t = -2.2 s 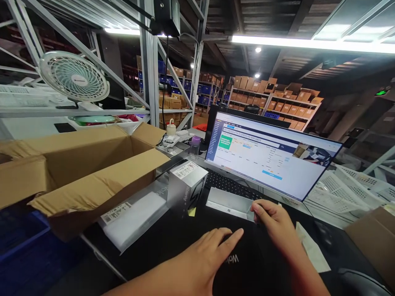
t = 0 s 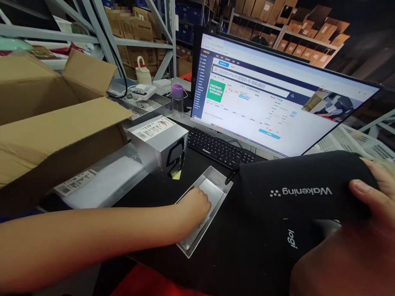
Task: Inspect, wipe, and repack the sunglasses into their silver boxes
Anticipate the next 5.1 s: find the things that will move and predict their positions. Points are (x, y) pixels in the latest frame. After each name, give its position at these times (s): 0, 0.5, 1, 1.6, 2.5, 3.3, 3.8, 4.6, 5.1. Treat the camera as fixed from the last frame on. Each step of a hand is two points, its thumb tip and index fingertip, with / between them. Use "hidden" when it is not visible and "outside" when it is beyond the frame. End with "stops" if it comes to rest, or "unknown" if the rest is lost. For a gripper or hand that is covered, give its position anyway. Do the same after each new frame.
black Wakening glasses pouch: (304, 187) (288, 189) (275, 191) (224, 218) (198, 204) (217, 198) (353, 181) (249, 223) hidden
silver inner box tray: (206, 210) (193, 215) (191, 218) (193, 225) (198, 205) (216, 200) (316, 178) (248, 227) hidden
silver sunglasses box sleeve: (159, 148) (159, 148) (159, 148) (159, 148) (159, 148) (156, 147) (198, 154) (207, 178) (221, 189)
small white paper card: (210, 196) (199, 200) (192, 215) hidden hidden hidden hidden hidden hidden
left hand: (180, 228)/(204, 214) (193, 195)/(192, 196) (205, 193)/(215, 185) (192, 240)/(172, 201) (174, 228)/(176, 198) (166, 148)/(143, 122) (172, 138)/(179, 146) (191, 163)/(184, 162) (197, 224)/(184, 163)

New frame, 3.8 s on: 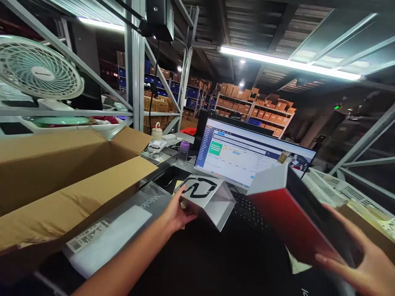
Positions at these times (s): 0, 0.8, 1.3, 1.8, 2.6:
black Wakening glasses pouch: (321, 215) (261, 271) hidden hidden hidden
silver inner box tray: (299, 215) (261, 278) hidden hidden hidden
silver sunglasses box sleeve: (207, 200) (217, 223) (231, 232) (236, 252) (225, 231)
gray barcode scanner: (336, 277) (336, 277) (336, 277) (350, 281) (336, 289)
left hand: (187, 186)/(191, 193) (204, 208)/(195, 208) (218, 265)/(200, 208) (221, 261)/(216, 217) (209, 226)/(215, 212)
right hand: (313, 245)/(321, 207) outside/(277, 249) (242, 276)/(255, 233) (334, 274)/(335, 257) (319, 276)/(320, 282)

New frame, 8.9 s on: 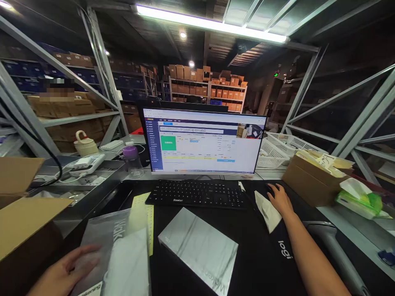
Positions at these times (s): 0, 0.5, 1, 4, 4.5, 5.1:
frosted plastic bag with white cloth: (117, 255) (112, 275) (123, 270) hidden (180, 276) (180, 271)
left hand: (99, 253)/(100, 248) (95, 249)/(93, 244) (97, 257)/(88, 252) outside/(137, 292) (148, 266)/(154, 231) (151, 249)/(154, 237)
right hand: (269, 192)/(269, 185) (269, 192)/(269, 184) (253, 185)/(254, 174) unknown

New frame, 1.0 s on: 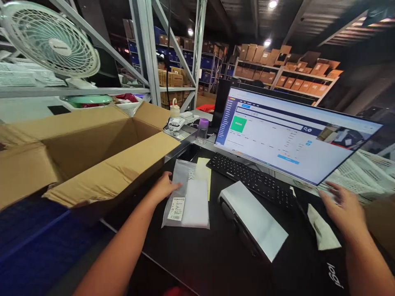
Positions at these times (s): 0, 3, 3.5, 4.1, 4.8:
frosted plastic bag with white cloth: (188, 197) hidden (227, 222) stops
left hand: (180, 181)/(175, 176) (213, 224)/(216, 210) (205, 203)/(210, 185) (207, 195)/(209, 189) (205, 195)/(207, 185)

